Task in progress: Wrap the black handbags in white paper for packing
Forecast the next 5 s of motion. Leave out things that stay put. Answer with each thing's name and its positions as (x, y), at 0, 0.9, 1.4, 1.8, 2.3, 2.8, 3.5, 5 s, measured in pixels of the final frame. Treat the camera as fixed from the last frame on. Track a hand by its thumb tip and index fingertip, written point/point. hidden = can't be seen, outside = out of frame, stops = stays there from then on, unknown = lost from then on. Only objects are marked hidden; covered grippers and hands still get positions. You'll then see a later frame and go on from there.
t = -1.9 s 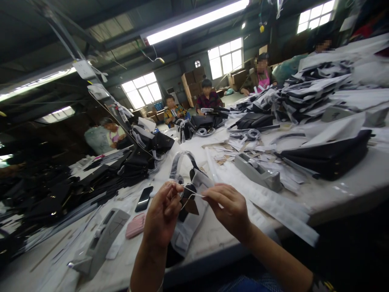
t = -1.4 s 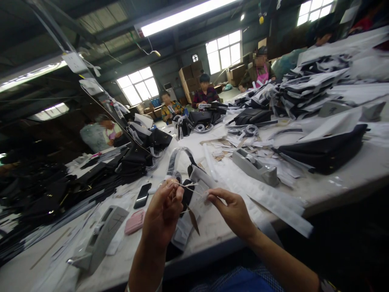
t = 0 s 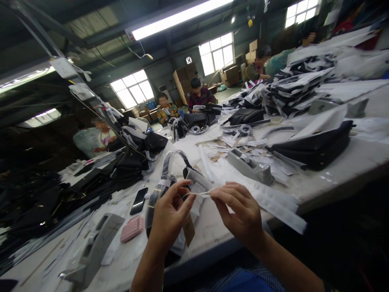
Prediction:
left hand: (196, 196)/(191, 182) (152, 209)/(153, 196) (161, 219)/(163, 218) (156, 210)/(160, 213) (134, 225)/(138, 223) unknown
right hand: (217, 199)/(210, 196) (188, 206)/(187, 210) (161, 209)/(161, 214) (160, 213)/(158, 211) (161, 232)/(162, 231) (138, 227)/(133, 198) (150, 215)/(157, 224) (206, 161)/(204, 154)

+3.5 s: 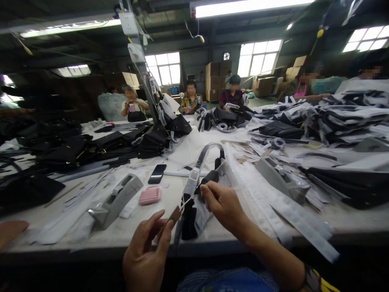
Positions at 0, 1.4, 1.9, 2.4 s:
left hand: (169, 224)/(162, 212) (244, 149)/(235, 147) unknown
right hand: (199, 188)/(199, 199) (264, 158)/(252, 151) (331, 95)/(320, 104) (276, 162)/(262, 159)

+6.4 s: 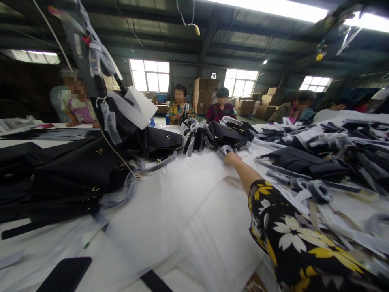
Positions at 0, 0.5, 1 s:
right hand: (223, 158)/(227, 157) (253, 100)/(251, 99) (234, 122)/(223, 122)

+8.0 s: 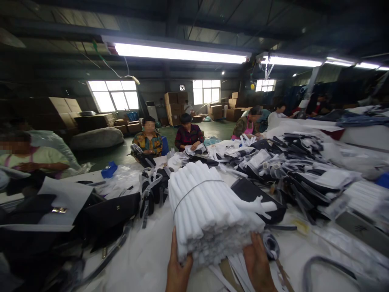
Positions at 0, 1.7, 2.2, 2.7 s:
left hand: (187, 249)/(174, 229) (223, 171)/(216, 160) (199, 265)/(188, 242) unknown

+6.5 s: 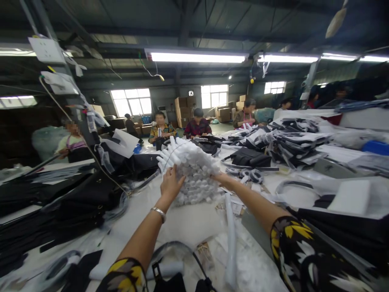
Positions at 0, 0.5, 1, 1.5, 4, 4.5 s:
left hand: (183, 175)/(175, 165) (168, 230)/(167, 209) outside outside outside unknown
right hand: (208, 174)/(209, 170) (227, 229)/(217, 210) outside outside (145, 219)/(141, 222) (131, 245)/(131, 235)

